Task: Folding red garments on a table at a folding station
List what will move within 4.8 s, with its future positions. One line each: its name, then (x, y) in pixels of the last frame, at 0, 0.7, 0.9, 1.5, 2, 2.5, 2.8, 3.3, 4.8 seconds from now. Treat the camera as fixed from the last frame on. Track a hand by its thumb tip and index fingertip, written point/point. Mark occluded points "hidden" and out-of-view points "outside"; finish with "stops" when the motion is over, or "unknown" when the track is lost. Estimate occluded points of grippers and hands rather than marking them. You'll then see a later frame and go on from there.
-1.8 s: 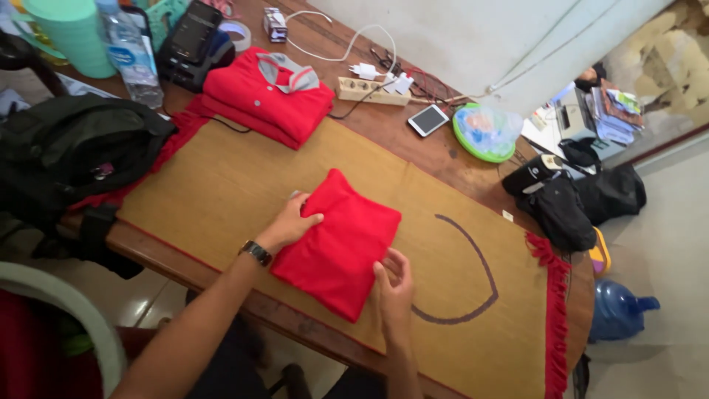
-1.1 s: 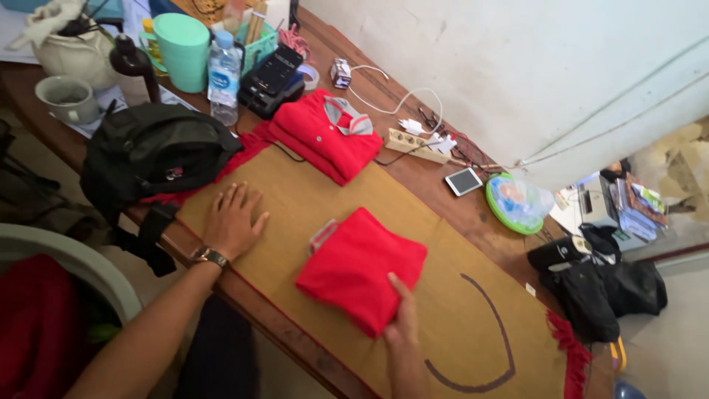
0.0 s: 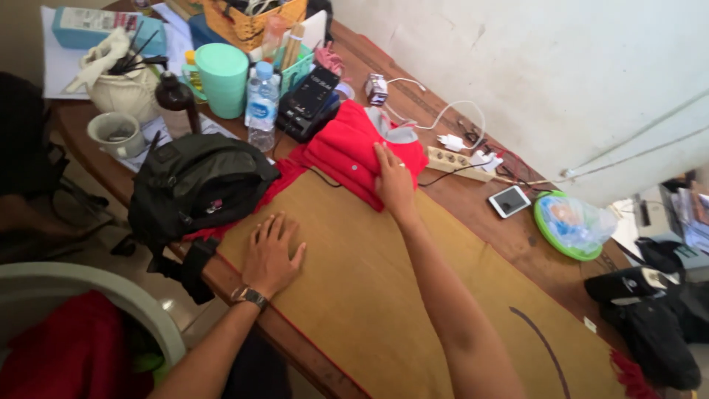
red long-sleeved polo shirt with grey cuffs: (75, 352) (75, 352) (75, 352) (75, 352) outside outside outside outside (355, 395)
left hand: (303, 245)/(295, 225) (297, 244)/(291, 226) (292, 241)/(284, 226) (164, 363)/(174, 353) outside outside outside outside (373, 360)/(372, 335)
right hand: (381, 177)/(374, 143) (423, 332)/(420, 327) (389, 383)/(391, 363) (376, 379)/(367, 372) (374, 374)/(364, 374) (373, 379)/(361, 378) (372, 375)/(362, 372) outside/(360, 367) outside

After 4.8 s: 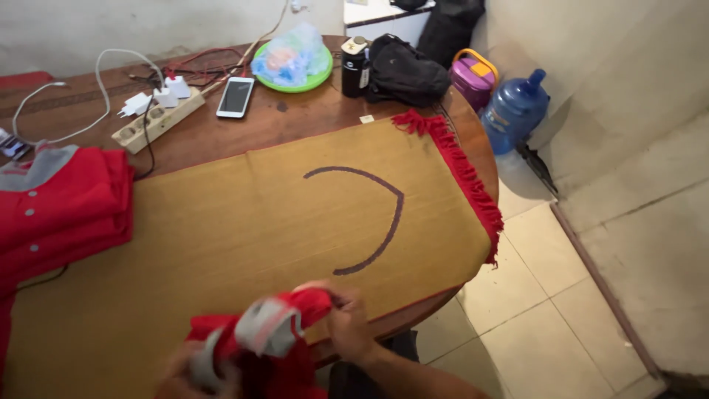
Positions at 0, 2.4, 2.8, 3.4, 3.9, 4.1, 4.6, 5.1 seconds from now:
red long-sleeved polo shirt with grey cuffs: (260, 355) (360, 382) (258, 235) (272, 252) (270, 259) (278, 261) (282, 271) (278, 265)
left hand: (239, 326)/(218, 314) outside/(236, 383) (102, 346)/(114, 341) (164, 379)/(158, 385) outside outside outside outside

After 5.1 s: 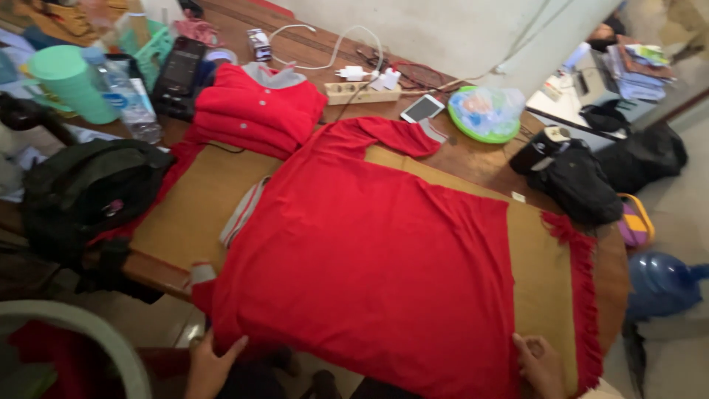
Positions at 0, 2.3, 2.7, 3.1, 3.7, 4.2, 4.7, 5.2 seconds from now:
red long-sleeved polo shirt with grey cuffs: (366, 260) (376, 261) (382, 256) (372, 245) (389, 255) (382, 266) (370, 284) (371, 289)
left hand: (245, 338)/(234, 323) (495, 368)/(515, 365) (347, 179)/(347, 158) (345, 175)/(340, 153) (298, 145)/(311, 153) (296, 162)/(293, 158) (284, 215)/(268, 212) (285, 175)/(277, 187)
right hand: (515, 335)/(519, 345) (524, 207)/(534, 206) (475, 174)/(479, 176) (429, 130)/(437, 136) (464, 233)/(458, 221) (513, 221)/(515, 215) (522, 288)/(521, 271) (535, 263)/(537, 262)

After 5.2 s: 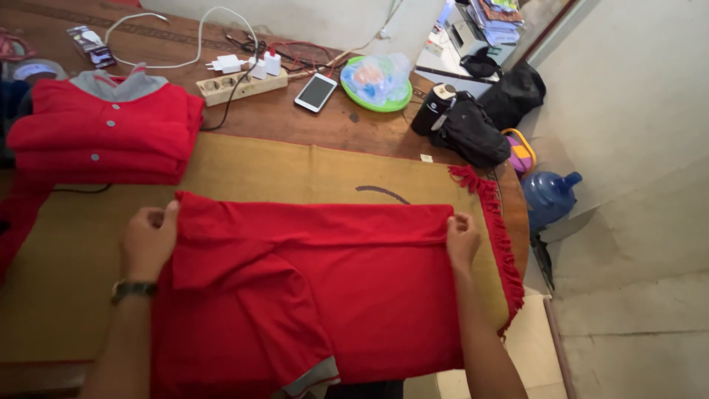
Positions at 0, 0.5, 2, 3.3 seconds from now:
left hand: (174, 204)/(170, 219) (168, 192)/(161, 202) (203, 216)/(203, 212) (230, 228)/(214, 233)
right hand: (452, 218)/(453, 216) (439, 215)/(444, 210) (318, 375)/(301, 358) (417, 246)/(418, 249)

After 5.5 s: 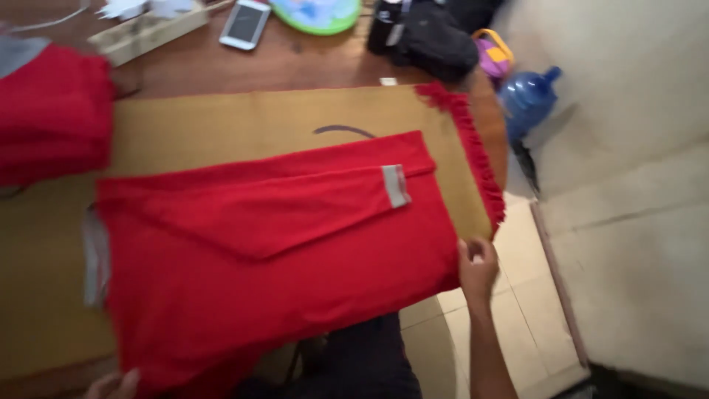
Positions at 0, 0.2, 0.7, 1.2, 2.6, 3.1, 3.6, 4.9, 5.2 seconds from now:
red long-sleeved polo shirt with grey cuffs: (277, 249) (295, 243) (272, 230) (264, 231) (251, 233) (273, 222) (272, 217) (289, 230) (224, 243)
right hand: (461, 240)/(468, 238) (463, 261)/(463, 265) (478, 204)/(474, 196) (332, 302)/(331, 306) (422, 158)/(405, 140) (370, 139)/(357, 115) (433, 187)/(443, 177) (428, 189)/(428, 175) (316, 197)/(311, 164)

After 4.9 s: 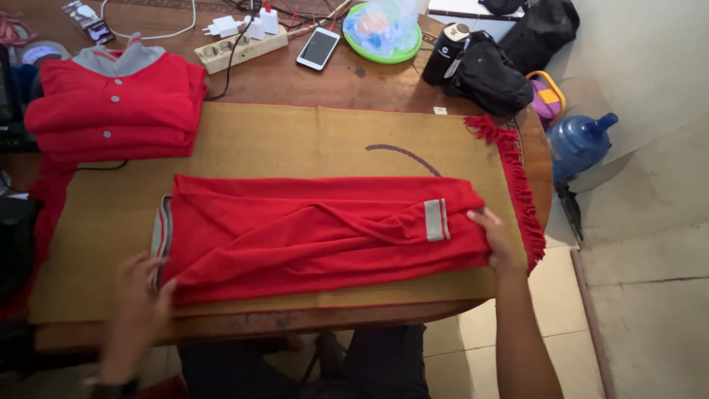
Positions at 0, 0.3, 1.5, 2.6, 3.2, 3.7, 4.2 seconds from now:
red long-sleeved polo shirt with grey cuffs: (327, 235) (273, 234) (301, 243) (247, 250) (265, 243) hidden hidden
left hand: (176, 285)/(168, 264) (257, 229)/(280, 214) (328, 242)/(330, 213) (160, 264)/(132, 257) (52, 153)/(48, 136) (29, 131)/(18, 117) (116, 263)/(95, 245)
right hand: (466, 214)/(466, 201) (363, 204)/(361, 175) (361, 214)/(367, 201) (272, 248)/(268, 242) (295, 248)/(292, 236) unknown

